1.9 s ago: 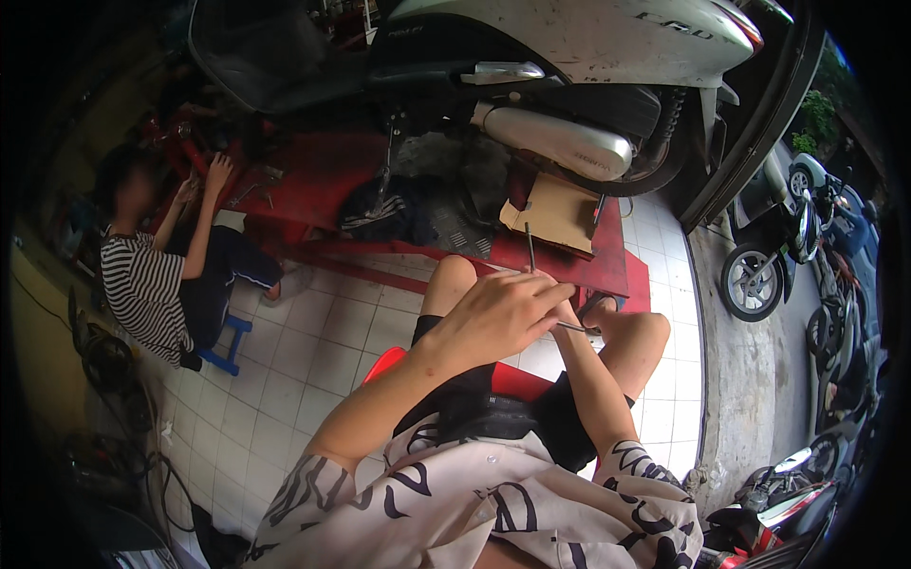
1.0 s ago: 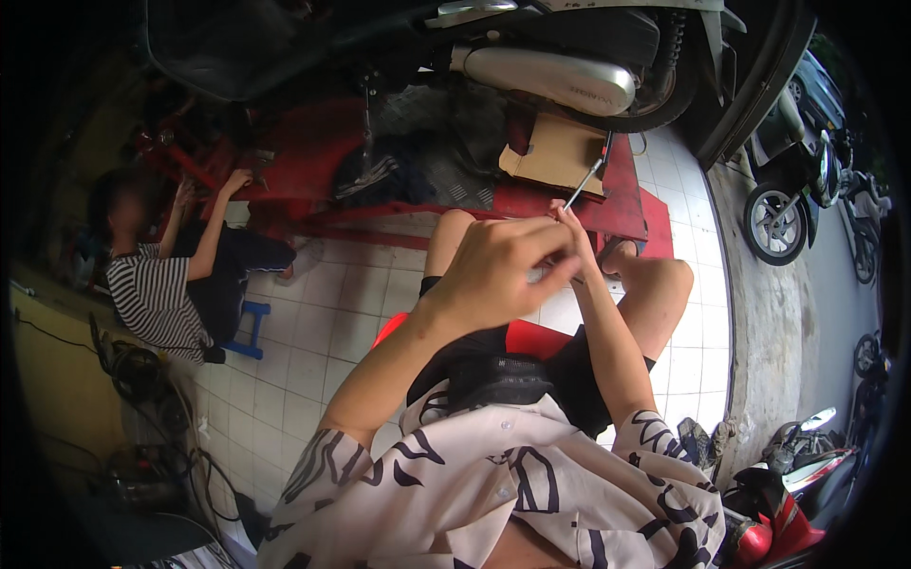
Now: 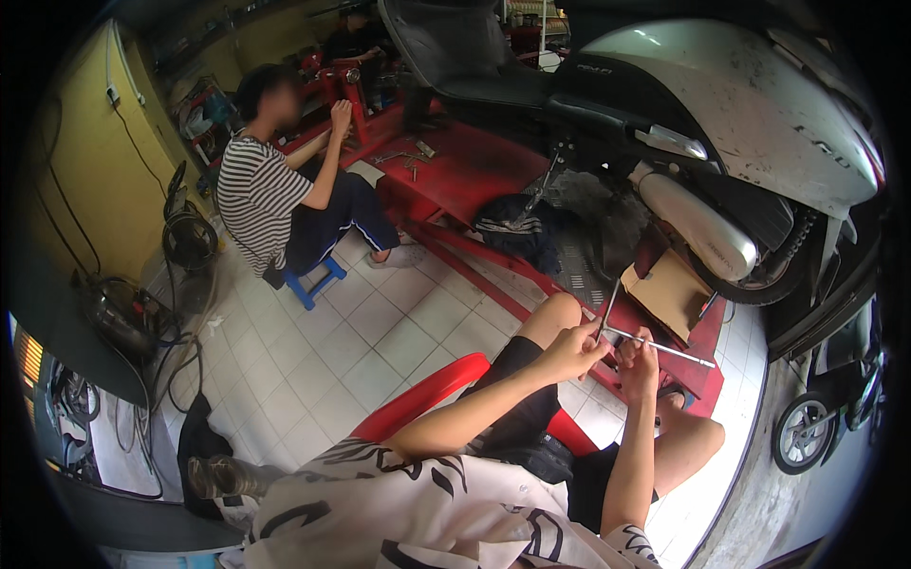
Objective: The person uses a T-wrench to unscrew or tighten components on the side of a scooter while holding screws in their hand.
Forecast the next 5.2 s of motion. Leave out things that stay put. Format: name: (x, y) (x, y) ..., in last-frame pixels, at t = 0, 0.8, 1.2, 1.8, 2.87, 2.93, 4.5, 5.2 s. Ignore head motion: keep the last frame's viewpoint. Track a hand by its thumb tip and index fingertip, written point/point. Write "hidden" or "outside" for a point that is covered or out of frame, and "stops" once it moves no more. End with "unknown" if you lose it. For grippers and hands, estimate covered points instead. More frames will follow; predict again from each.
metal T-handle socket wrench: (641, 343) (655, 366) (663, 369) (654, 365) (669, 363) (661, 363) (633, 307) (621, 263)
left hand: (605, 349)/(606, 317) (626, 373)/(638, 369) (625, 371)/(625, 375) (610, 381)/(622, 377) (641, 373)/(654, 381) (647, 393)/(650, 405) (616, 374)/(625, 362) (619, 314)/(613, 308)
right hand: (646, 340)/(638, 333) (663, 337)/(635, 336) (681, 344)/(648, 335) (663, 336)/(639, 347) (665, 340)/(653, 363) (666, 340)/(656, 362) (627, 310)/(622, 329) (626, 257)/(623, 274)

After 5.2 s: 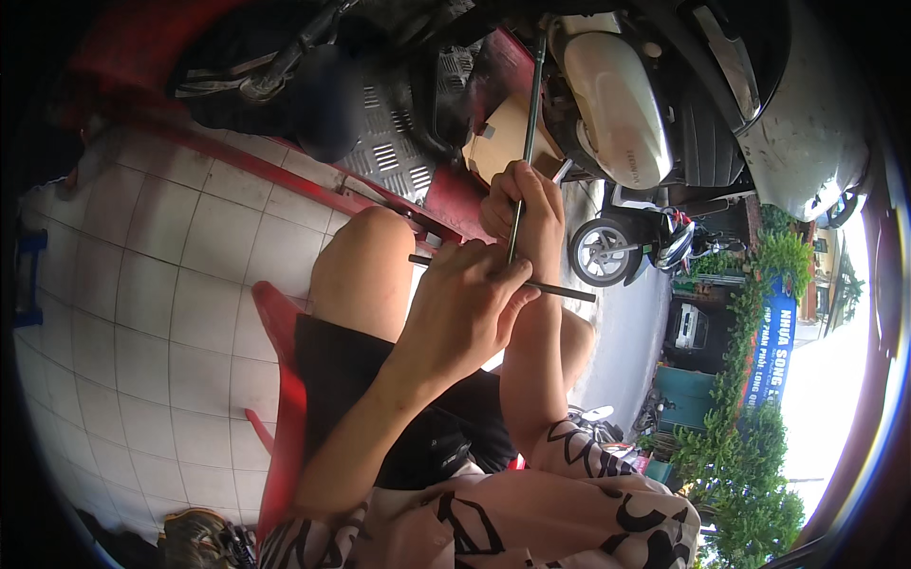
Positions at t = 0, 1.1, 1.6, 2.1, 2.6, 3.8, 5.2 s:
metal T-handle socket wrench: (524, 178) (490, 120) (516, 100) (518, 122) (525, 108) (495, 97) (525, 102)
left hand: (526, 287)/(516, 278) (386, 177)/(437, 158) (483, 230)/(446, 143) (494, 197)/(476, 194) (513, 167)/(476, 119) (547, 265)/(561, 194) (470, 247)/(446, 180)
right hand: (526, 159)/(520, 194) (502, 77)/(478, 106) (501, 53)/(481, 83) (518, 108)/(495, 107) (501, 94)/(480, 95) (510, 83)/(493, 82) (516, 91)/(503, 88)

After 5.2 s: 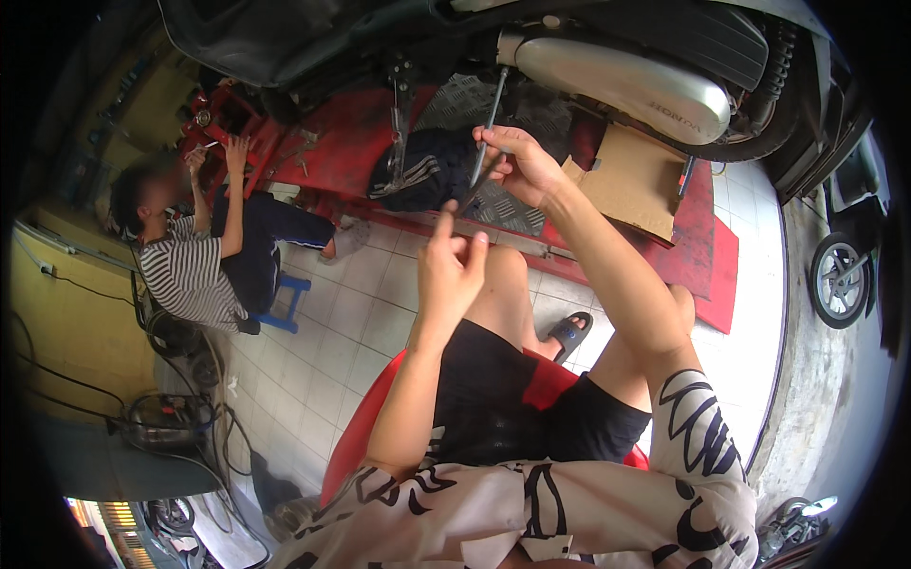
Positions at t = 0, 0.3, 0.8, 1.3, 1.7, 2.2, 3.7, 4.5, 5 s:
metal T-handle socket wrench: (485, 137) (489, 137) (484, 138) (483, 145) (487, 137) (486, 136) (487, 136) (495, 139) (507, 142)
left hand: (483, 234)/(461, 200) (473, 218)/(449, 181) (496, 253)/(474, 212) (509, 265)/(492, 214) (502, 252)/(479, 212) (498, 248)/(480, 209) (494, 225)/(461, 173) (487, 218)/(454, 170) (525, 256)/(503, 201)
right hand: (486, 133)/(478, 136) (489, 128)/(480, 132) (492, 124)/(484, 129) (490, 127)/(483, 132) (493, 118)/(485, 123) (494, 120)/(485, 122) (508, 111)/(489, 114) (513, 113)/(490, 111) (521, 107)/(501, 106)

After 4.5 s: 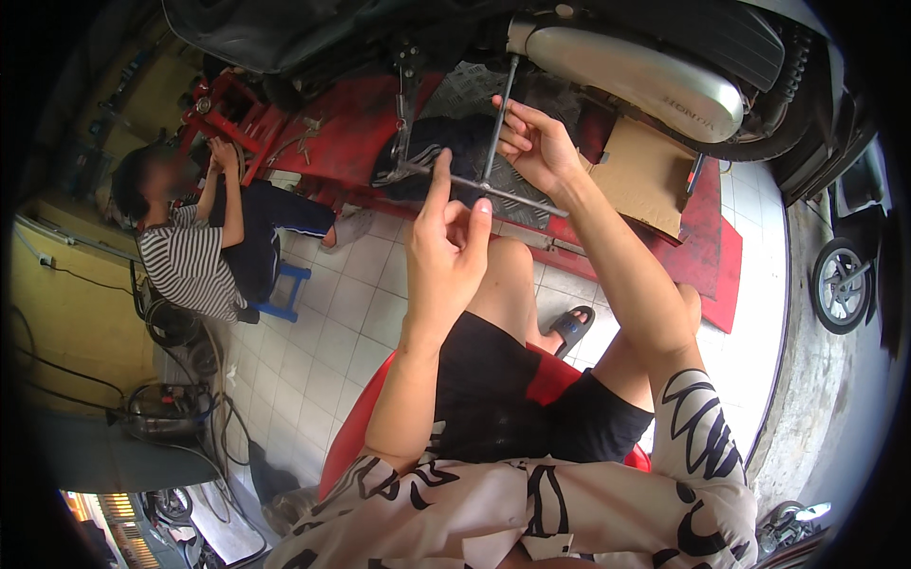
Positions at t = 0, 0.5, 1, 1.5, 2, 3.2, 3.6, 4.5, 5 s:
metal T-handle socket wrench: (497, 131) (509, 133) (547, 172) (609, 238) (621, 234) (553, 171) (545, 160) stops
small metal bolt: hidden hidden hidden (497, 66) hidden hidden hidden hidden (619, 180)
left hand: (488, 212)/(453, 163) (528, 252)/(505, 195) (470, 85)/(483, 86) (485, 65)/(500, 62) (617, 169)/(623, 177) (536, 219)/(551, 226) (517, 194)/(536, 205) (506, 235)/(501, 215) (551, 256)/(544, 214)
right hand: (515, 104)/(491, 101) (523, 98)/(502, 97) (545, 133)/(541, 149) (614, 206)/(609, 225) (631, 196)/(624, 211) (566, 129)/(557, 141) (560, 119)/(549, 131) (550, 140)/(545, 160) (549, 137)/(541, 150)

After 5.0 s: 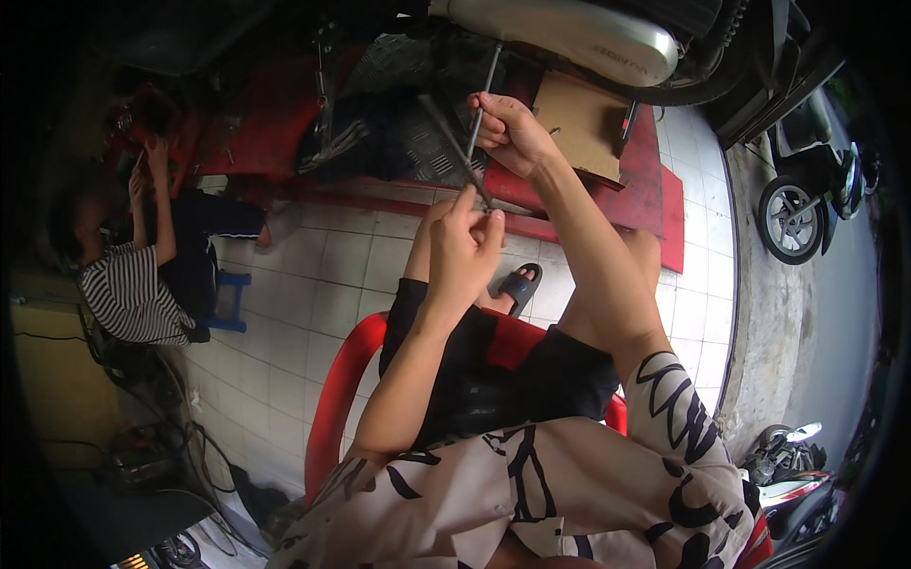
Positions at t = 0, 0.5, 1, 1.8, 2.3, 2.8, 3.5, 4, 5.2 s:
metal T-handle socket wrench: (480, 114) (484, 112) (492, 110) (479, 117) (476, 116) (480, 116) (486, 112) (486, 117) (516, 118)
left hand: (497, 211)/(485, 169) (514, 214)/(499, 164) (492, 204)/(473, 153) (434, 179)/(440, 153) (481, 212)/(455, 180) (474, 206)/(435, 152) (475, 219)/(452, 179) (492, 217)/(453, 169) (543, 200)/(507, 132)
right hand: (484, 93)/(476, 107) (487, 92)/(478, 101) (493, 89)/(486, 97) (476, 109)/(474, 121) (477, 102)/(471, 111) (480, 101)/(473, 108) (486, 93)/(481, 100) (488, 93)/(482, 100) (514, 78)/(504, 92)

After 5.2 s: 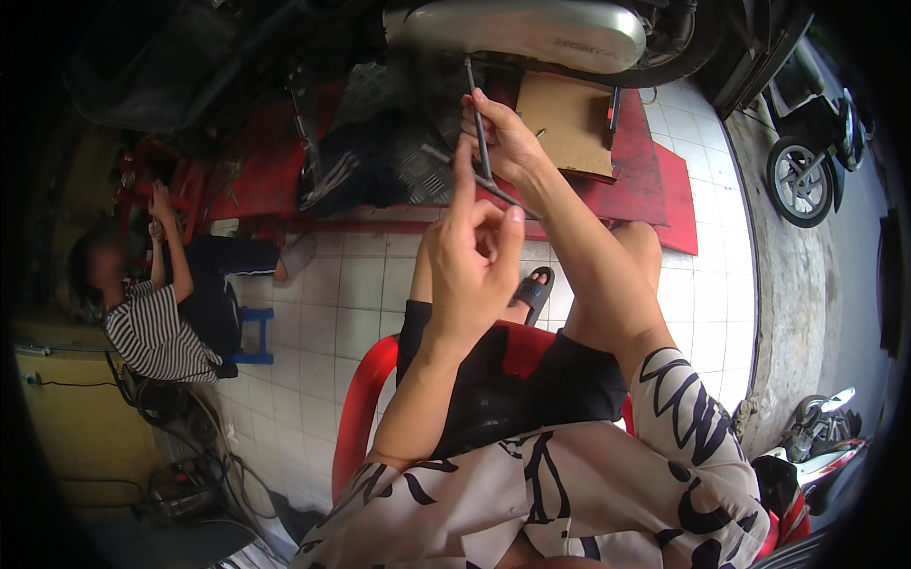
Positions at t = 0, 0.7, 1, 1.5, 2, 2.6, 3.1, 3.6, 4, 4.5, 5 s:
metal T-handle socket wrench: (480, 131) (483, 124) (490, 132) (561, 163) (561, 149) (524, 140) (527, 137) (519, 133) (508, 129) (522, 135) (531, 131)
left hand: (513, 212)/(467, 149) (549, 235)/(527, 173) (465, 158)/(471, 134) (447, 56)/(457, 52) (521, 139)/(529, 139) (550, 213)/(538, 200) (520, 163)/(524, 211) (476, 166)/(490, 153) (540, 236)/(537, 194) (561, 243)/(550, 183) (564, 250)/(545, 186)
right hand: (476, 90)/(469, 105) (482, 79)/(470, 99) (484, 99)/(487, 117) (546, 121)/(552, 134) (548, 107)/(552, 121) (523, 98)/(521, 111) (518, 91)/(515, 107) (512, 129)/(505, 141) (502, 119)/(504, 132) (513, 113)/(517, 124) (525, 105)/(522, 114)

